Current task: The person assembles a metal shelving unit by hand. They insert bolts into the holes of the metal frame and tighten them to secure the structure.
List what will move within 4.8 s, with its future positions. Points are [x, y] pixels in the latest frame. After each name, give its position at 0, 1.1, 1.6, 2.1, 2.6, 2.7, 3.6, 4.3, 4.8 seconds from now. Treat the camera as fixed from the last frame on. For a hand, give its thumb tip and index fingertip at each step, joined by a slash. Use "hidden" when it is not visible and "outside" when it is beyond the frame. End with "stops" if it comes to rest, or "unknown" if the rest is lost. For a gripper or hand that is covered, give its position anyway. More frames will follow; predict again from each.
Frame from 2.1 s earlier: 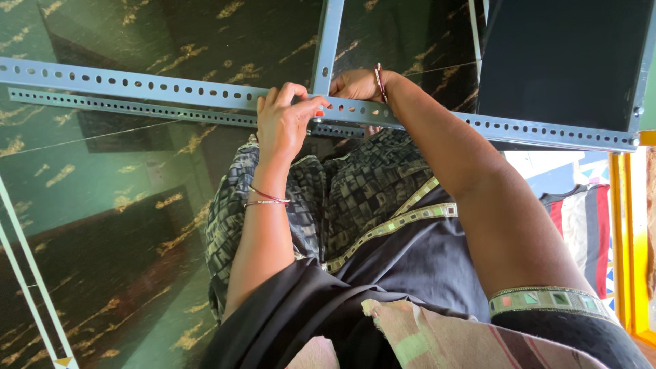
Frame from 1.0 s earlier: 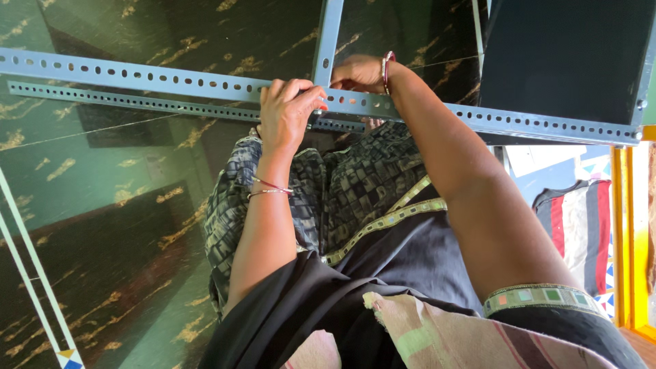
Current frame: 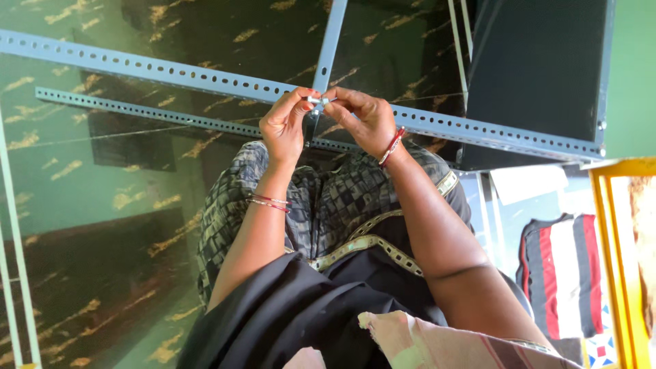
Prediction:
small silver bolt: [316, 100] [319, 107] [322, 109] [337, 117] [334, 115] [334, 114] [300, 103] [303, 125] [154, 216]
left hand: [309, 102]/[310, 93] [312, 111]/[306, 97] [315, 109]/[319, 100] [328, 118]/[335, 112] [323, 116]/[332, 106] [324, 115]/[331, 106] [292, 96]/[305, 93] [303, 135]/[294, 137] [153, 225]/[170, 215]
right hand: [332, 108]/[326, 97] [328, 113]/[328, 99] [332, 111]/[328, 103] [347, 101]/[341, 129] [344, 94]/[351, 130] [344, 96]/[349, 134] [346, 92]/[333, 119] [318, 80]/[312, 114] [127, 182]/[160, 194]

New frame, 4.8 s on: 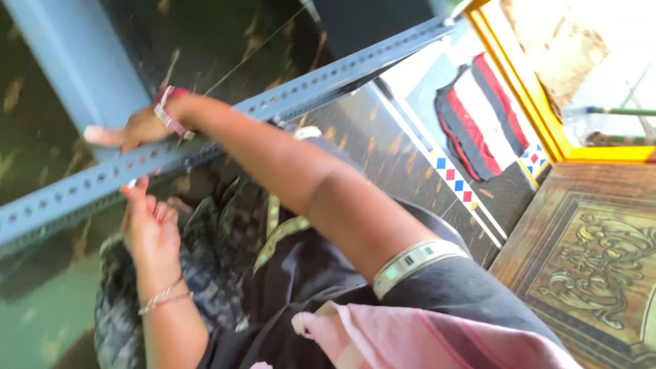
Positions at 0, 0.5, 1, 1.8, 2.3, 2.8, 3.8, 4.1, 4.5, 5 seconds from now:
small silver bolt: [131, 183] [131, 259] [203, 199] [319, 102] [316, 102] stops
left hand: [129, 192]/[148, 184] [129, 260]/[142, 256] [224, 168]/[224, 164] [323, 103]/[318, 106] [315, 103]/[321, 111] [307, 99]/[320, 111] [310, 99]/[317, 109] [317, 104]/[311, 106] [317, 104]/[311, 105] [318, 101]/[316, 105]
right hand: [107, 143]/[141, 161] [104, 218]/[144, 243] [217, 127]/[217, 129] [346, 59]/[333, 95] [339, 66]/[339, 95] [337, 74]/[338, 96] [338, 62]/[336, 98] stops

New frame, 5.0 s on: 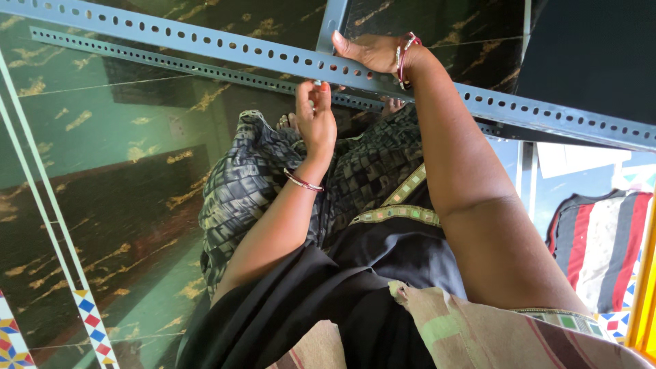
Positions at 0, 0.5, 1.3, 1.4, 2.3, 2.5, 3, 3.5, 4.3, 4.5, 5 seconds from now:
small silver bolt: [318, 83] [320, 90] [323, 100] [324, 101] [319, 101] [323, 98] [322, 98] [320, 92] [319, 90] stops
left hand: [324, 85]/[323, 88] [328, 104]/[321, 104] [322, 99]/[326, 107] [328, 102]/[321, 106] [323, 101]/[316, 104] [317, 96]/[324, 103] [315, 94]/[324, 104] [311, 89]/[319, 94] [312, 88]/[314, 96] [308, 86]/[325, 89] [309, 90]/[322, 97]
right hand: [335, 38]/[341, 77] [336, 66]/[340, 87] [338, 59]/[341, 95] [339, 60]/[342, 94] [339, 60]/[346, 91] [338, 58]/[342, 89] [337, 57]/[345, 91] [336, 52]/[340, 81] [332, 46]/[336, 78] stops

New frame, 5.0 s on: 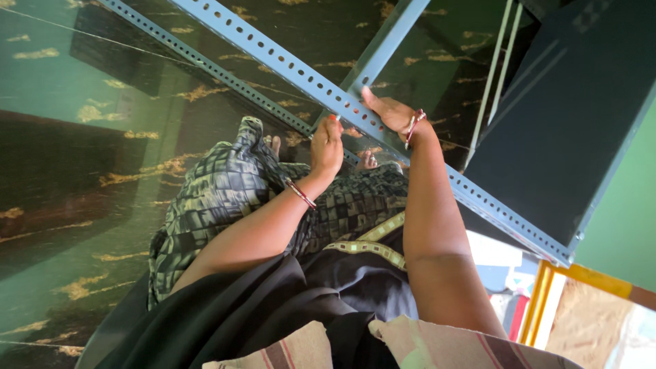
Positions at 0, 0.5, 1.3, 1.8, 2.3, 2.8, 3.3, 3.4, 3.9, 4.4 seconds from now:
small silver bolt: [337, 118] [331, 125] [332, 131] [332, 135] [322, 123] [350, 110] [345, 109] [344, 108] [344, 107] hidden
left hand: [330, 118]/[337, 128] [326, 125]/[334, 130] [331, 127]/[339, 138] [321, 119]/[332, 125] [329, 100]/[333, 108] [357, 85]/[361, 92] [351, 84]/[356, 86] stops
right hand: [365, 93]/[356, 119] [361, 112]/[346, 123] [369, 97]/[365, 100] [341, 161]/[343, 146] [526, 198]/[525, 198] [532, 267]/[555, 254] [536, 259]/[561, 251] [534, 262]/[554, 247] [528, 258]/[552, 245] [525, 253]/[549, 241]

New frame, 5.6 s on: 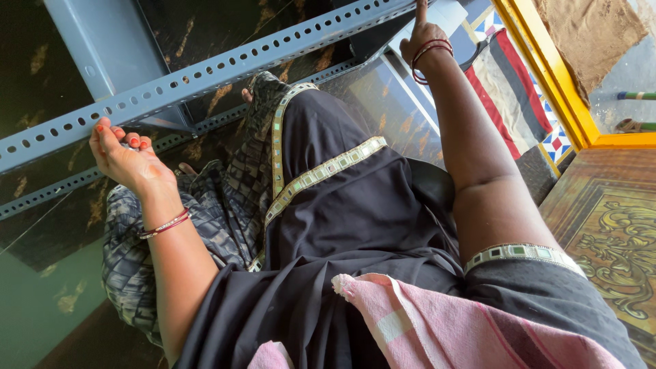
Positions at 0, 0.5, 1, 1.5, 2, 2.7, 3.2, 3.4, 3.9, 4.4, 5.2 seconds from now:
right hand: [407, 42]/outside [407, 41]/outside [403, 44]/outside [397, 45]/outside [396, 44]/outside [389, 48]/outside [388, 49]/outside [404, 36]/outside [438, 26]/outside [431, 25]/outside [425, 31]/outside

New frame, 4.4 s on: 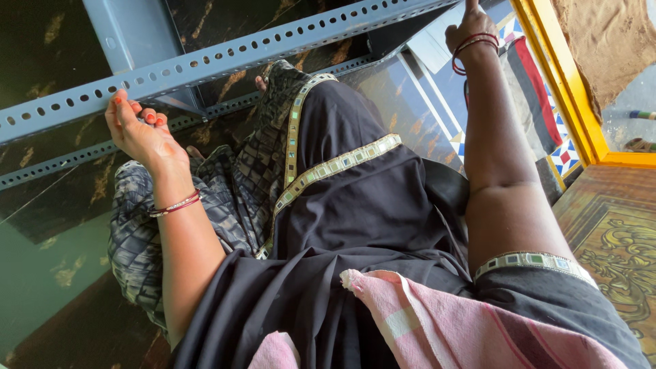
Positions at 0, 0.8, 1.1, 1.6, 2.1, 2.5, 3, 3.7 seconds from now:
right hand: [455, 26]/outside [448, 31]/outside [447, 32]/outside [437, 32]/outside [432, 35]/outside [429, 38]/outside [425, 39]/outside [419, 39]/outside

